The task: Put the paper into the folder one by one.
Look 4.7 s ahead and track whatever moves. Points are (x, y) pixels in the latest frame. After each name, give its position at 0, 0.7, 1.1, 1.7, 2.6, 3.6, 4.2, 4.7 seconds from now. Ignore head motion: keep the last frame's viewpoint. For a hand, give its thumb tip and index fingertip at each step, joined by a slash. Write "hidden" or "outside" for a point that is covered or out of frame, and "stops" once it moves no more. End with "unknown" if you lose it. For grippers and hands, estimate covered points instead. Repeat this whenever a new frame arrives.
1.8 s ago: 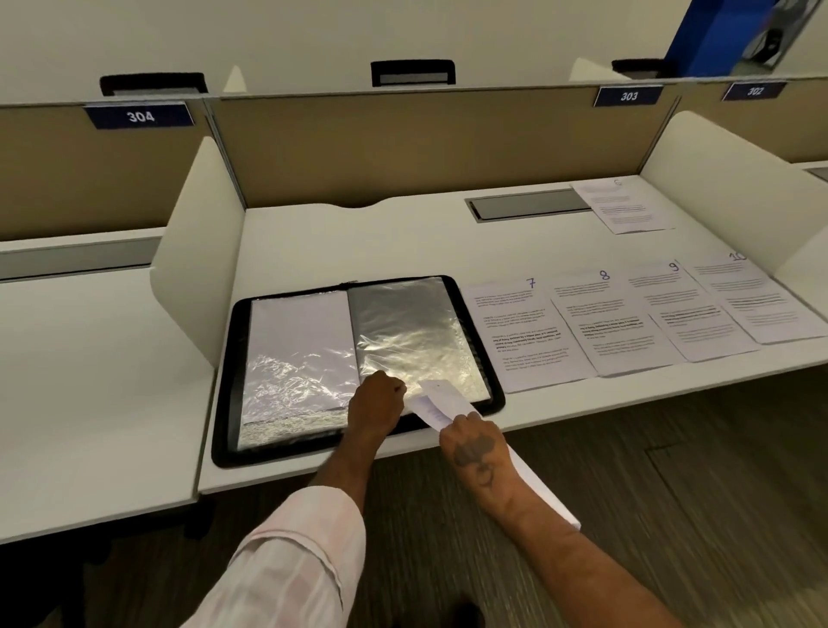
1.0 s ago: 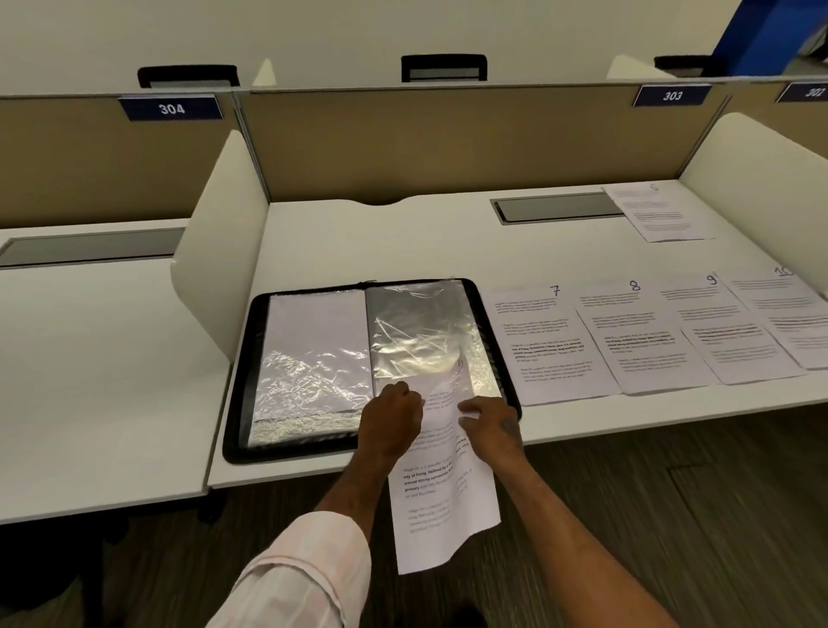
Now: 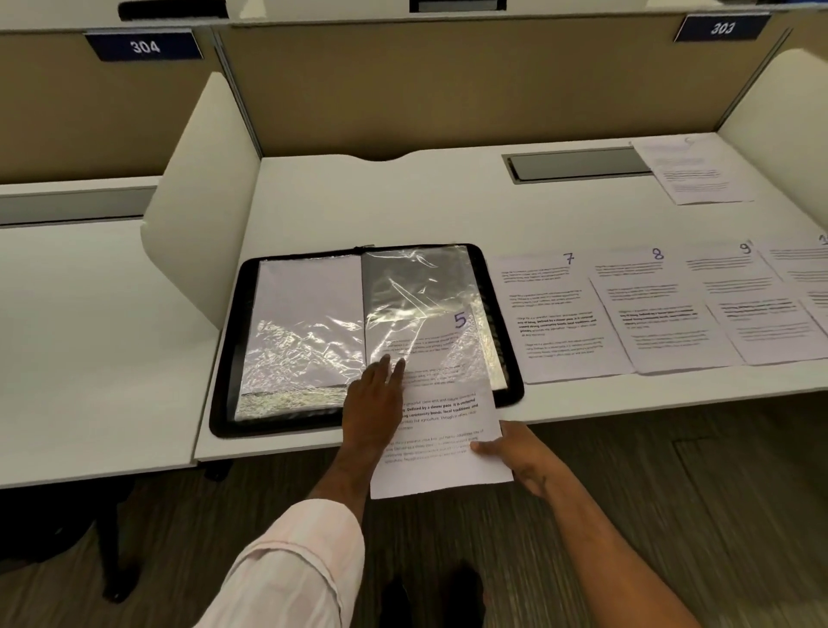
printed sheet numbered 5: (435, 404) (427, 355) (428, 358) (425, 338) (423, 317) (414, 307) (308, 321) (296, 324)
clear plastic folder sleeve: (428, 324) (426, 324) (427, 324) (426, 323) (424, 321) (414, 314) (308, 328) (295, 336)
left hand: (397, 399)/(394, 371) (404, 396)/(402, 365) (406, 389)/(405, 362) (407, 388)/(406, 364) (421, 397)/(411, 364) (445, 383)/(418, 337) (255, 373)/(255, 344) (253, 427)/(254, 401)
right hand: (470, 447)/(468, 433) (466, 381)/(468, 378) (469, 385)/(475, 378) (464, 357)/(481, 354) (459, 371)/(477, 354) (448, 341)/(465, 303) (319, 380)/(340, 341) (332, 431)/(352, 380)

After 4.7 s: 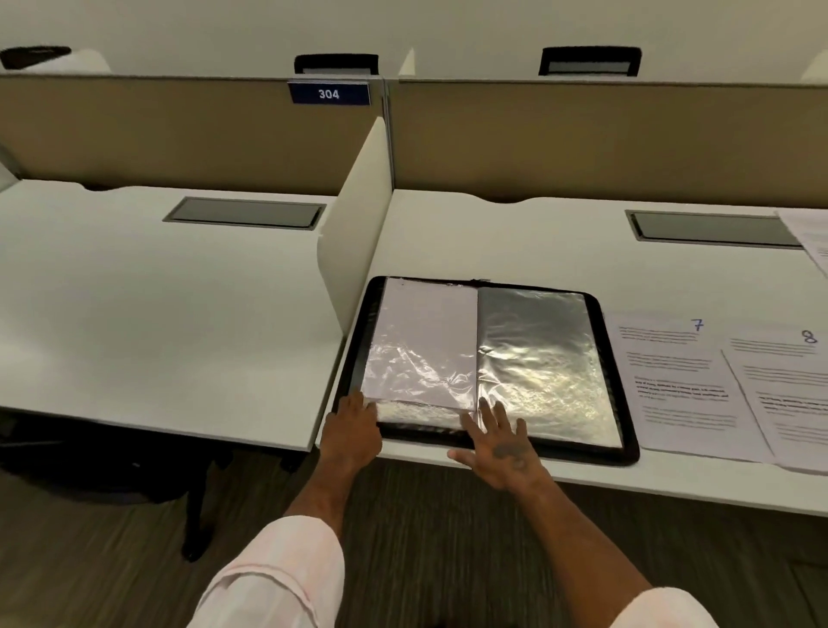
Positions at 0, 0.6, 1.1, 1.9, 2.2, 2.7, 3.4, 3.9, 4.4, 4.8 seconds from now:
printed sheet numbered 6: (811, 236) (811, 236) (811, 236) (811, 236) (811, 236) (811, 236) outside outside outside outside
left hand: (371, 428)/(372, 404) (523, 344)/(507, 289) (826, 335)/(782, 270) outside outside outside outside/(810, 235) outside/(819, 262) outside outside/(818, 289)
right hand: (451, 448)/(464, 404) (587, 362)/(607, 346) outside outside outside outside outside outside outside outside

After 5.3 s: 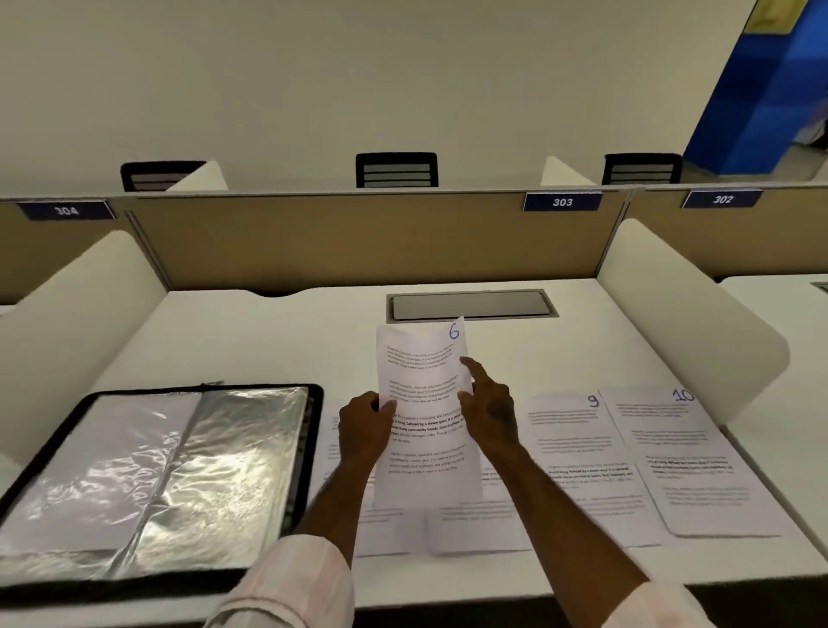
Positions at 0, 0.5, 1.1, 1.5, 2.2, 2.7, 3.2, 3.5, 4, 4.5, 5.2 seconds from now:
printed sheet numbered 6: (426, 414) (335, 494) (201, 502) (127, 533) (193, 519) (190, 530) (193, 534) (158, 542) (139, 584) (183, 599) (155, 556)
clear plastic folder sleeve: (226, 477) (226, 477) (226, 477) (226, 477) (226, 477) (253, 466) (261, 463) (257, 464) (278, 461) (267, 462) (263, 464)
left hand: (393, 402)/(389, 414) (311, 468)/(302, 477) (192, 492)/(197, 473) (130, 494)/(170, 520) (163, 547)/(165, 528) (152, 555)/(164, 558) (162, 537)/(157, 550) (157, 557)/(168, 557) (157, 532)/(170, 530) (150, 538)/(154, 548) (129, 545)/(141, 548)
right hand: (462, 390)/(462, 363) (349, 460)/(353, 478) (215, 464)/(223, 481) (136, 496)/(138, 517) (197, 490)/(209, 497) (193, 504)/(213, 498) (199, 507)/(223, 497) (162, 526)/(184, 503) outside/(129, 616) outside (102, 619)/(137, 577)

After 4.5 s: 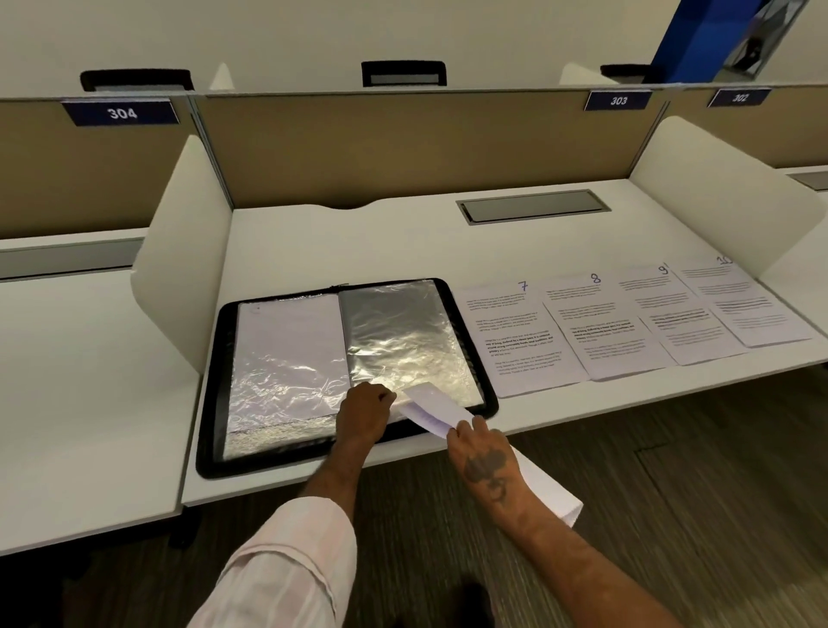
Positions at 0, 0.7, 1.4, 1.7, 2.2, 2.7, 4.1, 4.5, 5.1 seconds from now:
printed sheet numbered 6: (455, 420) (416, 397) (422, 437) (423, 438) (414, 408) (409, 390) (402, 358) (401, 352) (399, 340)
left hand: (391, 391)/(390, 401) (386, 394)/(386, 399) (389, 419)/(387, 417) (382, 421)/(375, 418) (393, 423)/(387, 394) (398, 414)/(390, 386) (401, 407)/(394, 385) (405, 408)/(395, 381) (408, 401)/(399, 375)
right hand: (474, 495)/(470, 470) (398, 442)/(405, 414) (451, 397)/(468, 391) (463, 474)/(464, 460) (457, 436)/(454, 427) (456, 433)/(455, 428) (440, 400)/(454, 384) (436, 384)/(449, 382) (444, 391)/(456, 376)

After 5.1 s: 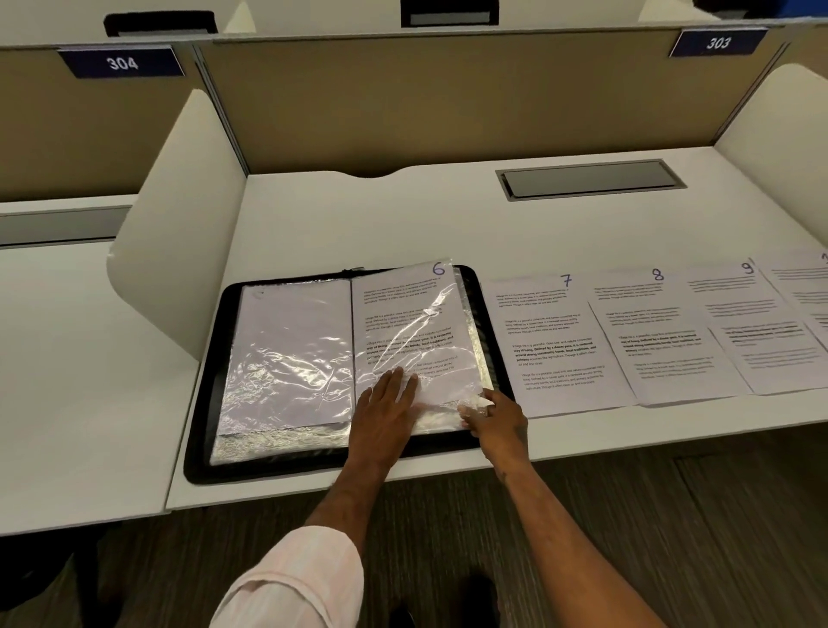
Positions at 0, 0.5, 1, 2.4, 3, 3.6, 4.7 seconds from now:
printed sheet numbered 6: (414, 337) (383, 310) (299, 347) (291, 353) stops
clear plastic folder sleeve: (417, 344) (383, 320) (297, 356) (288, 366) stops
left hand: (417, 414)/(409, 382) (409, 397)/(386, 346) (262, 415)/(240, 369) (537, 340)/(496, 300) (559, 347)/(513, 318) (558, 350)/(512, 324) (517, 346)/(507, 350)
right hand: (458, 408)/(474, 389) (400, 381)/(411, 325) (295, 422)/(323, 374) (562, 347)/(571, 335) (601, 343)/(586, 319) (570, 353)/(576, 341) (574, 334)/(584, 335)

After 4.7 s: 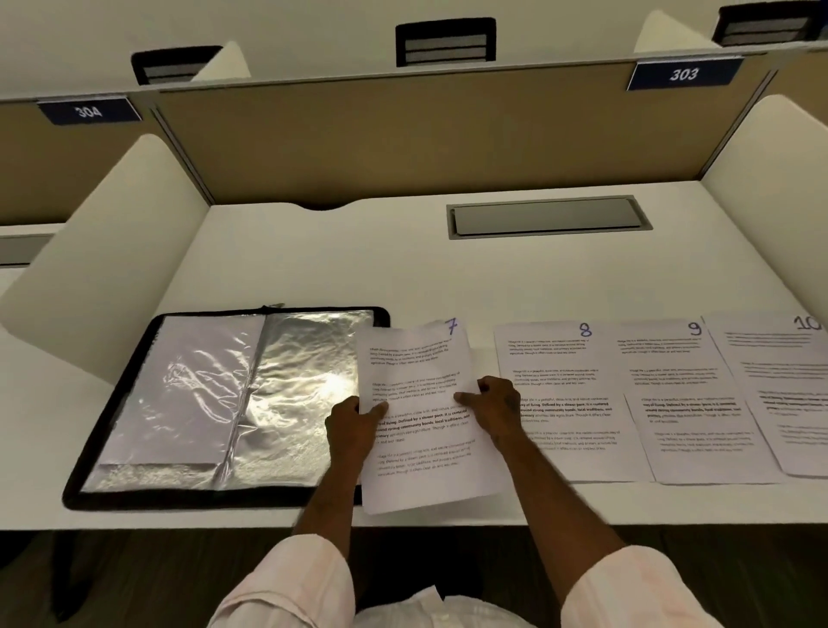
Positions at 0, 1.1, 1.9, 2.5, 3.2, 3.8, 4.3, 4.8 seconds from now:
printed sheet numbered 7: (423, 414) (249, 464) (258, 501) (258, 504) (268, 488) (290, 481) (240, 504) (270, 526)
left hand: (386, 404)/(379, 407) (242, 439)/(236, 450) (237, 476)/(246, 455) (232, 465)/(261, 472) (247, 476)/(257, 474) (258, 460)/(250, 472) (253, 456)/(260, 462) (243, 454)/(249, 460)
right hand: (453, 395)/(466, 396) (256, 442)/(276, 412) (262, 453)/(270, 471) (254, 484)/(270, 488) (274, 472)/(291, 470) (295, 466)/(315, 464) (242, 526)/(250, 500) (277, 621)/(279, 583)

